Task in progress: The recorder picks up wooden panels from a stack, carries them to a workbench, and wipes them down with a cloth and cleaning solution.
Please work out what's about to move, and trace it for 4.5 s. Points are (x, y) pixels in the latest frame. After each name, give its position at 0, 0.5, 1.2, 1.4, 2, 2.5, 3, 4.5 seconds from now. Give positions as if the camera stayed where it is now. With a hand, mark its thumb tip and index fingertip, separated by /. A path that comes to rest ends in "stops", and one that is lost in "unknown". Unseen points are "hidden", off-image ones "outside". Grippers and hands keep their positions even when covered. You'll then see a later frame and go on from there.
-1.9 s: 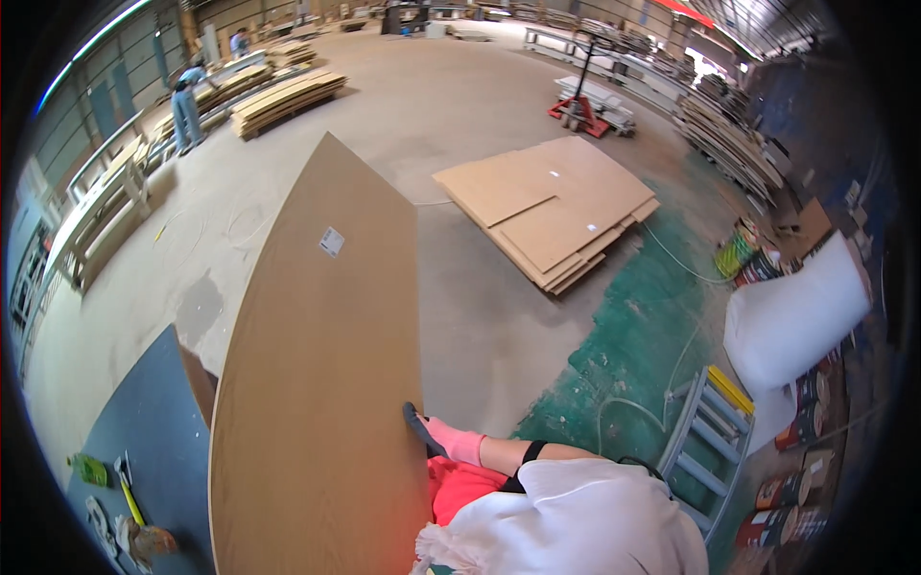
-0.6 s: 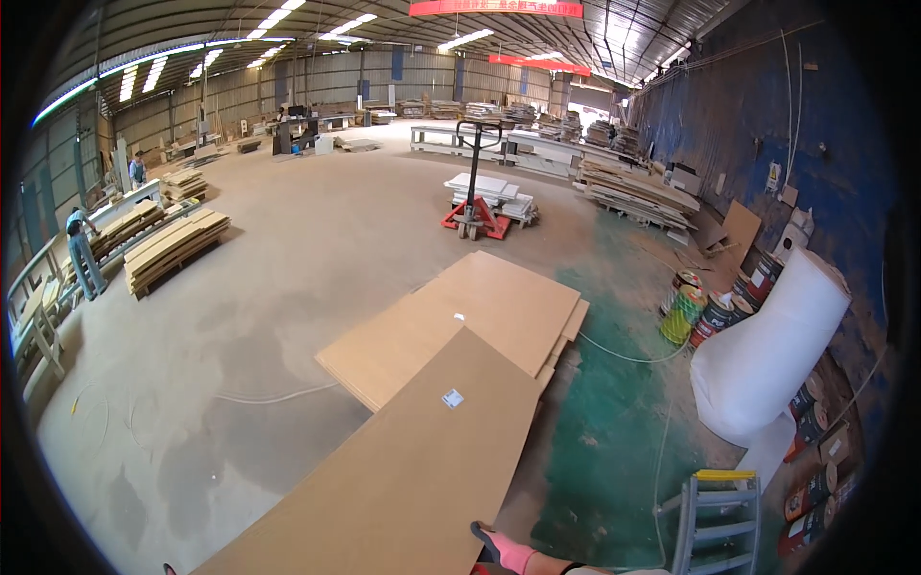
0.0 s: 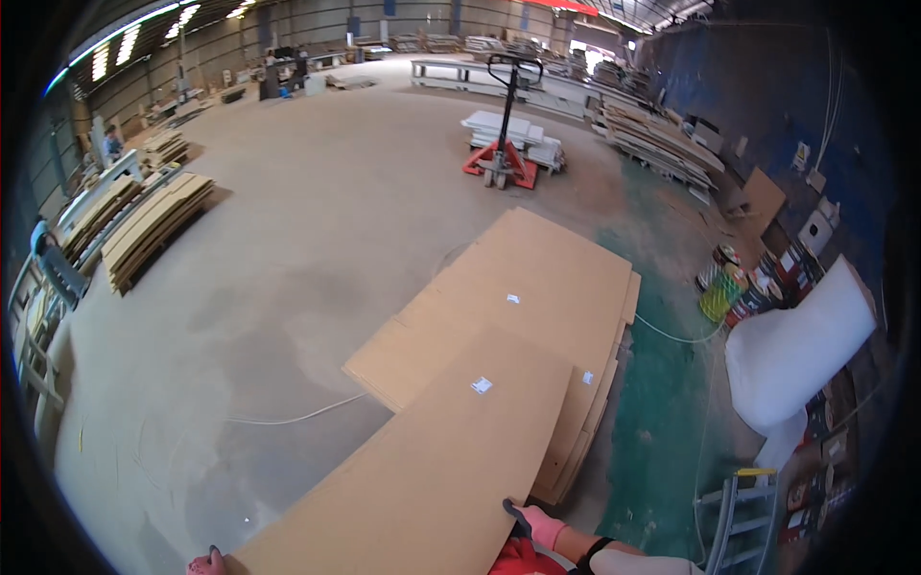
long wooden panel with white label: (410, 496) (414, 343) (407, 364) (427, 375) (437, 347) (443, 375) (455, 359) (462, 355)
left hand: (217, 551)/(216, 567) (248, 432)/(238, 449) (300, 433)/(298, 441) (327, 435)/(324, 441) (300, 462)/(291, 462) (348, 516)/(352, 522) (366, 494)/(381, 498) (405, 422)/(401, 432)
right hand: (508, 501)/(502, 511) (492, 420)/(490, 430) (480, 399)/(481, 410) (495, 394)/(497, 404) (460, 425)/(475, 416) (465, 431)/(480, 417) (471, 398)/(486, 389) (487, 382)/(501, 368)

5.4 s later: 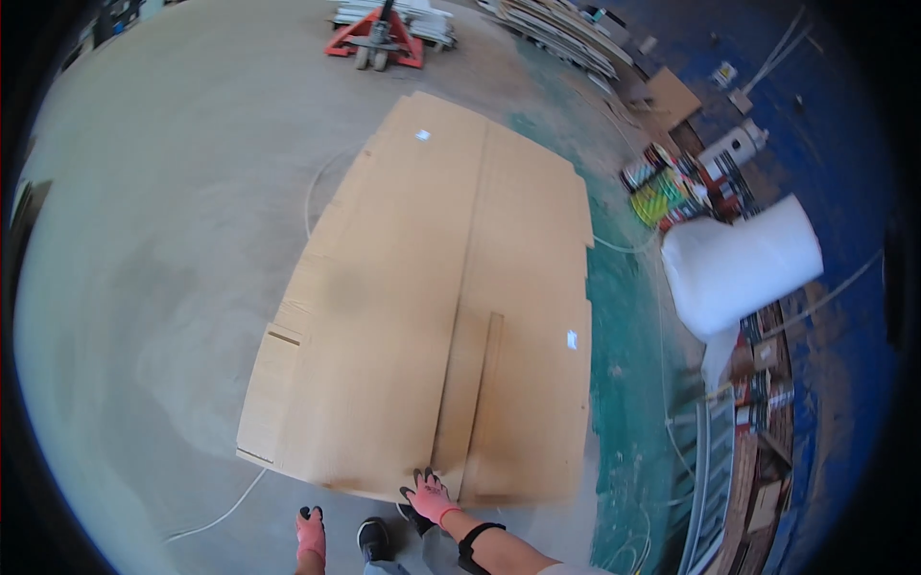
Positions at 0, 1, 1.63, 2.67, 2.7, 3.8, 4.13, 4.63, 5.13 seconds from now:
long wooden panel with white label: (386, 280) (400, 336) (405, 344) (454, 280) (454, 280) hidden hidden hidden hidden
left hand: (318, 510)/(309, 511) (284, 461)/(296, 467) (295, 469)/(303, 467) (361, 574)/(364, 572) (368, 572)/(371, 569) (634, 562)/(629, 563) outside outside outside
right hand: (404, 495)/(421, 472) (389, 499)/(396, 473) (390, 507)/(397, 474) outside outside outside outside outside outside

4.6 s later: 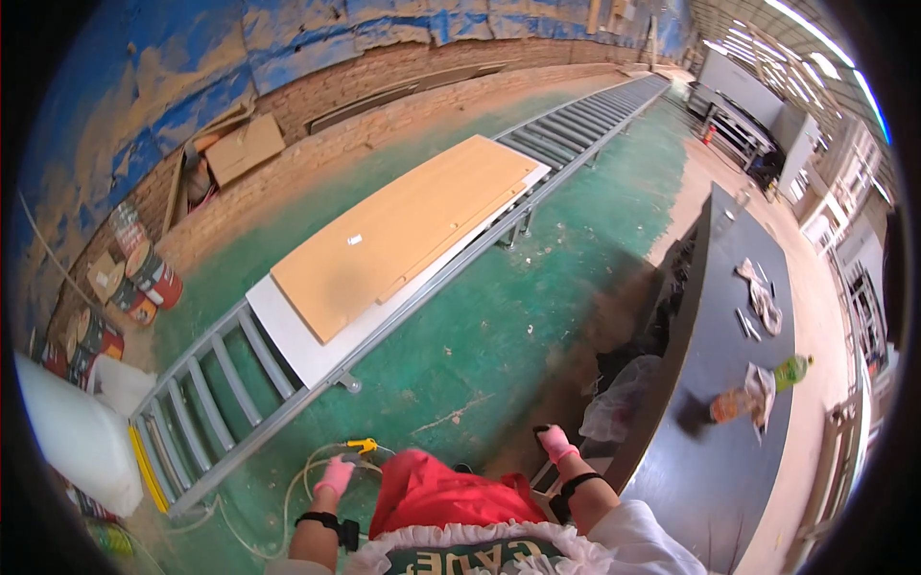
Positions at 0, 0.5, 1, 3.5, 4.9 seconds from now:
wooden door panel with round hinge holes: (403, 227) (403, 227) (418, 206) (423, 263) (515, 242)
left hand: (352, 465)/(351, 457) (340, 400)/(340, 401) (375, 253)/(377, 253) (347, 266)/(341, 269) unknown
right hand: (535, 434)/(533, 431) (510, 367)/(508, 369) (495, 302)/(498, 309) (492, 246)/(484, 258) (512, 218)/(496, 226)

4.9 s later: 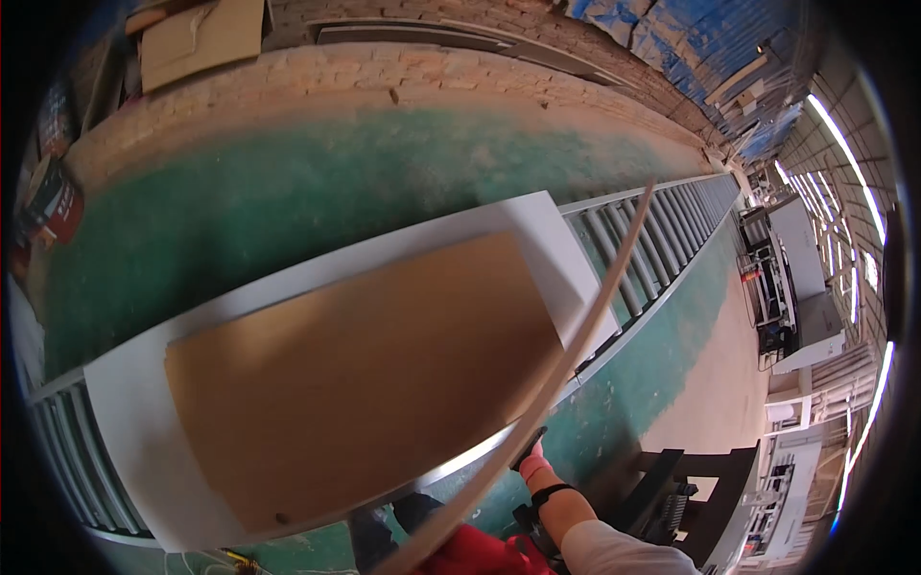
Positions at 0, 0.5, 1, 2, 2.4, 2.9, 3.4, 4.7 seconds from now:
wooden door panel with round hinge holes: (525, 424) (588, 512) outside hidden hidden hidden hidden hidden
right hand: (545, 424)/(514, 416) (602, 489)/(590, 479) outside unknown

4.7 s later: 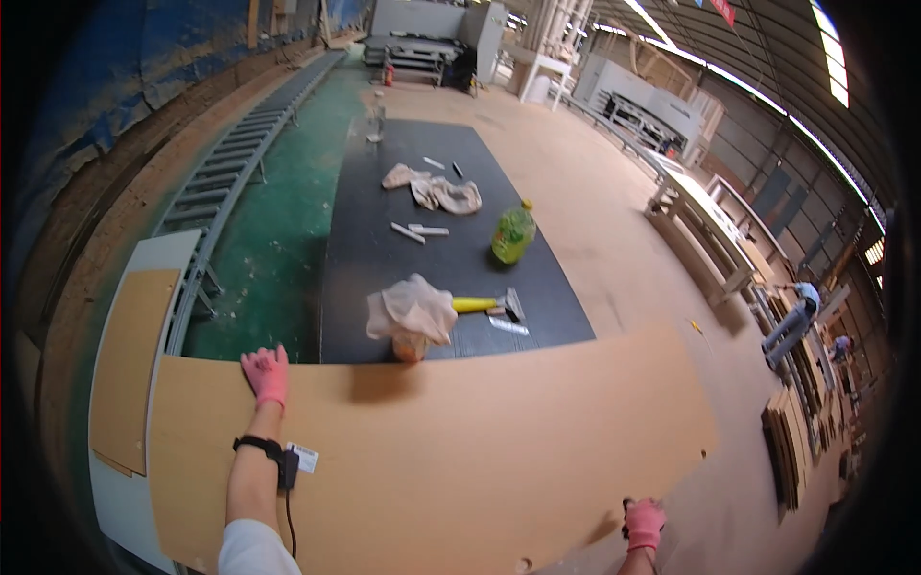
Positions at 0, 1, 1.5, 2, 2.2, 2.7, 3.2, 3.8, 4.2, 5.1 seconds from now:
wooden door panel with round hinge holes: (439, 460) (465, 452) stops
plastic bottle with orange label: (410, 342) (438, 333) (462, 357) (444, 379) (430, 374) (399, 330) (393, 315) (401, 313) stops
off-white wiping cloth: (412, 309) (515, 315) (514, 386) (513, 406) (491, 404) (492, 406) (419, 413) (643, 342) (499, 400) (682, 376)
left hand: (284, 358)/(273, 357) (443, 350)/(424, 318) (466, 382)/(488, 363) (444, 397)/(465, 377) (421, 382)/(441, 358) (401, 349)/(385, 313) (399, 330)/(369, 301) (377, 423)/(357, 398) (368, 422)/(352, 398) (363, 418)/(344, 397)
right hand: (622, 497)/(631, 503) (526, 311)/(514, 307) (545, 380)/(514, 364) (551, 397)/(512, 377) (536, 393)/(494, 377) (541, 400)/(504, 383) (419, 439)/(420, 404) (627, 345)/(638, 332) (497, 426)/(491, 394) (679, 387)/(688, 379)

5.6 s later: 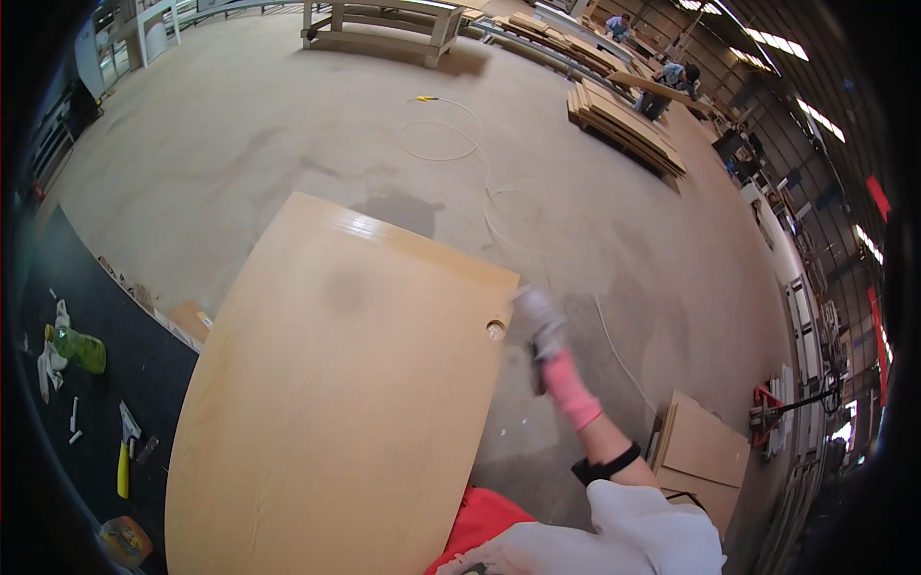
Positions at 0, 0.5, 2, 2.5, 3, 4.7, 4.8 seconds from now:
off-white wiping cloth: (538, 316) (493, 257) hidden hidden hidden outside outside
right hand: (548, 349)/(540, 340) (484, 276)/(490, 250) unknown

